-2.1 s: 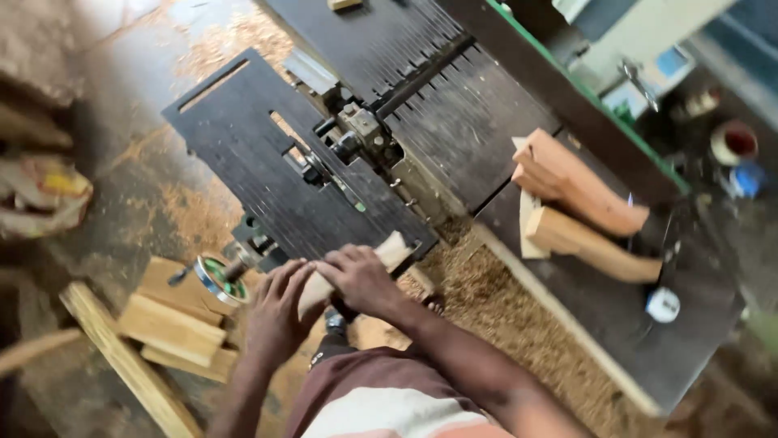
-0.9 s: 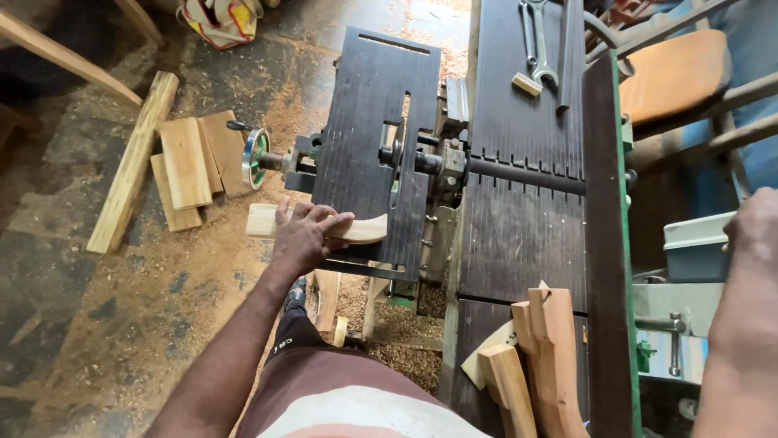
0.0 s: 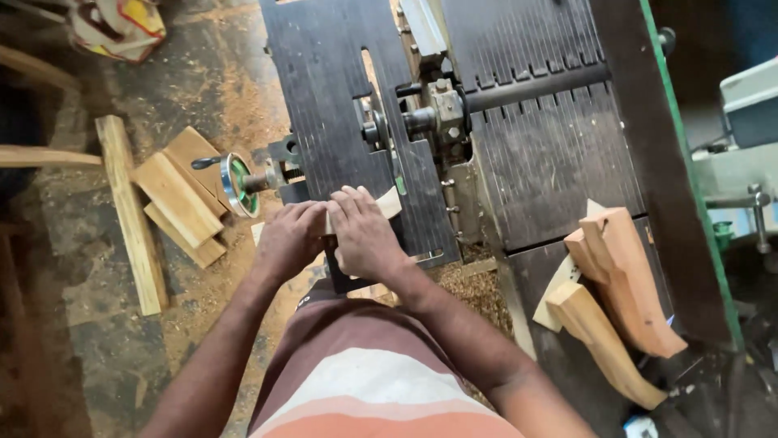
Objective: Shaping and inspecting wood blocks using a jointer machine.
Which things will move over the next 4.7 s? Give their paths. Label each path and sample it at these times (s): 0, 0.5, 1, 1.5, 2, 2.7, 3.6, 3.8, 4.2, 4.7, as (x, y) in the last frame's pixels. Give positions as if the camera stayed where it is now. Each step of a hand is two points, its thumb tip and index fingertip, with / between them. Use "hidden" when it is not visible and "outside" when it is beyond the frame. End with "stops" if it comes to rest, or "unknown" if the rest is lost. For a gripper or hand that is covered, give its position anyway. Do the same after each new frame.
pale cream curved wood block: (328, 220) (326, 218) (329, 216) (328, 211) (327, 204) (326, 199) (325, 196) stops
left hand: (332, 245)/(325, 205) (325, 235)/(325, 204) (320, 234)/(324, 200) (322, 232)/(325, 198) (318, 225)/(324, 191) (318, 219)/(323, 185) (321, 217)/(323, 182) stops
right hand: (342, 243)/(332, 202) (340, 235)/(336, 208) (336, 229)/(335, 205) (337, 227)/(337, 201) (338, 221)/(336, 193) (338, 214)/(336, 187) (339, 209)/(336, 182) stops

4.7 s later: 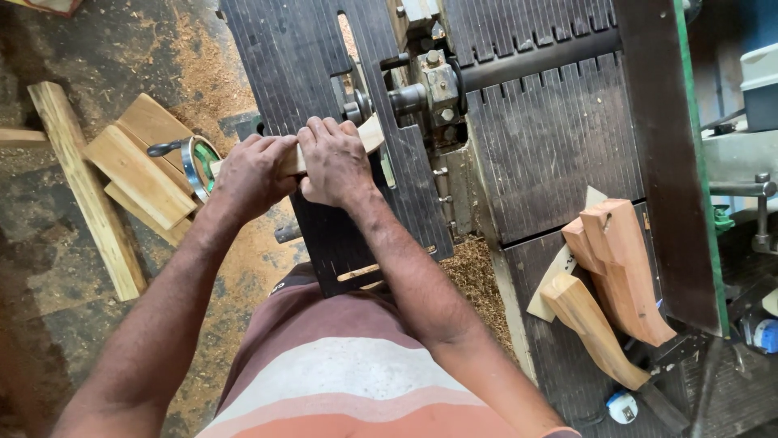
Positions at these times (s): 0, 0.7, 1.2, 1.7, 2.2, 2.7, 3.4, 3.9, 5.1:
pale cream curved wood block: (299, 157) (297, 153) (297, 151) (297, 148) (296, 143) (291, 138) (338, 216) (521, 284) (631, 398)
golden tan curved wood block: (592, 330) (592, 330) (592, 330) (592, 330) (592, 330) (592, 330) (592, 330) (592, 330) (721, 359)
left hand: (294, 182)/(294, 142) (295, 179)/(292, 137) (294, 176)/(292, 133) (292, 171)/(292, 132) (293, 168)/(292, 127) (292, 164)/(290, 120) (327, 251)/(354, 229) (505, 318)/(524, 295) (574, 394)/(575, 376)
right hand: (314, 176)/(309, 140) (316, 172)/(308, 136) (315, 170)/(308, 134) (316, 165)/(308, 129) (313, 163)/(307, 129) (312, 151)/(304, 123) (393, 244)/(411, 217) (532, 333)/(557, 308) (626, 316)/(650, 298)

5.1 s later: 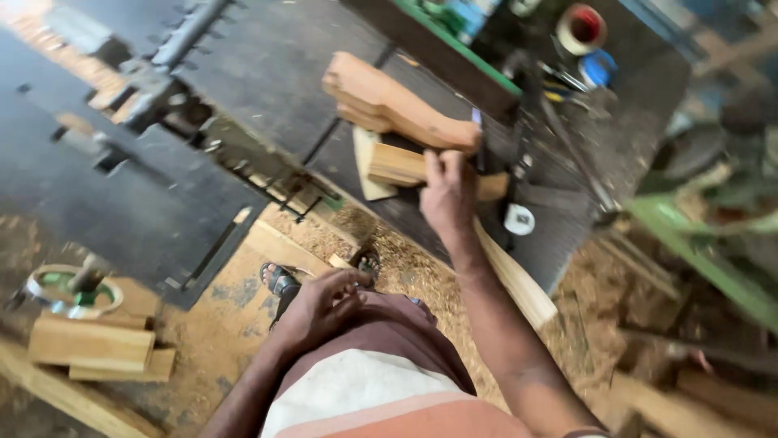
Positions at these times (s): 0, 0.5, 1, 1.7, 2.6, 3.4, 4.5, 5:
golden tan curved wood block: (435, 173) (244, 262) (121, 265) (116, 248) (110, 241) (114, 235) stops
left hand: (362, 295)/(368, 277) (234, 339)/(227, 326) (151, 292)/(113, 258) (144, 279)/(121, 251) (143, 265)/(115, 241) (150, 258)/(118, 233) stops
right hand: (428, 186)/(429, 156) (258, 269)/(238, 254) (150, 276)/(117, 254) (147, 258)/(125, 242) (144, 247)/(116, 234) (141, 252)/(121, 225) (144, 246)/(119, 219) (142, 246)/(119, 219)

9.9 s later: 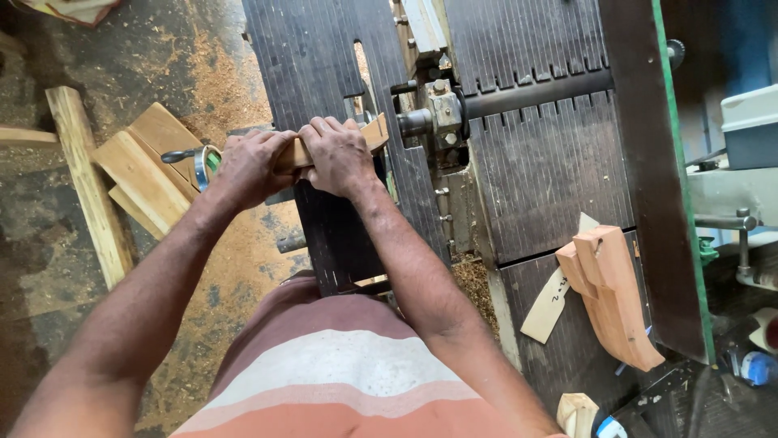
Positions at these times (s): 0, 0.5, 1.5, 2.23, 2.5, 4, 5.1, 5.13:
golden tan curved wood block: (306, 150) (305, 138) (354, 334) outside (613, 426) outside stops
reddish curved wood block: (615, 297) (615, 297) (615, 297) (615, 297) (615, 297) (596, 266) (218, 307) (211, 305)
left hand: (302, 182)/(293, 135) (300, 174)/(290, 129) (328, 322)/(341, 286) (343, 279)/(321, 274) (345, 272)/(320, 263) (336, 258)/(314, 257) (191, 336)/(189, 272) (185, 331)/(182, 271)
right hand: (306, 172)/(306, 135) (312, 157)/(307, 129) (366, 318)/(366, 295) (600, 418)/(633, 424) (601, 400)/(634, 396) (578, 282)/(614, 268) (254, 324)/(260, 287) (252, 323)/(254, 286)

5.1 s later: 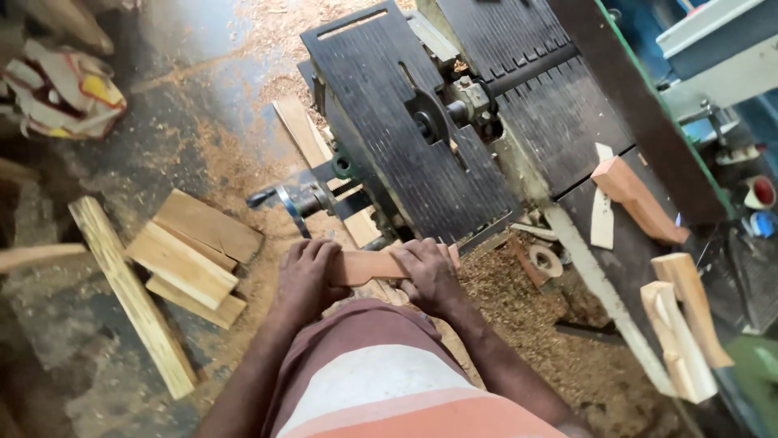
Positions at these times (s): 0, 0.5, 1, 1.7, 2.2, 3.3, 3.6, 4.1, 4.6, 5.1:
reddish curved wood block: (372, 264) (328, 252) (327, 244) (381, 181) (380, 167) (375, 162) (376, 156) (381, 152) (388, 160) (388, 161)
left hand: (350, 296)/(340, 245) (311, 288)/(314, 241) (327, 273)/(320, 233) (362, 232)/(359, 199) (368, 231)/(367, 198) (365, 220)/(366, 189) (365, 216)/(367, 184) (365, 210)/(364, 176) (364, 203)/(362, 171) (364, 203)/(361, 168)
right hand: (400, 279)/(395, 248) (364, 275)/(354, 245) (366, 256)/(359, 225) (377, 221)/(365, 195) (385, 215)/(375, 193) (385, 209)/(375, 187) (385, 204)/(375, 182) (381, 193)/(371, 171) stops

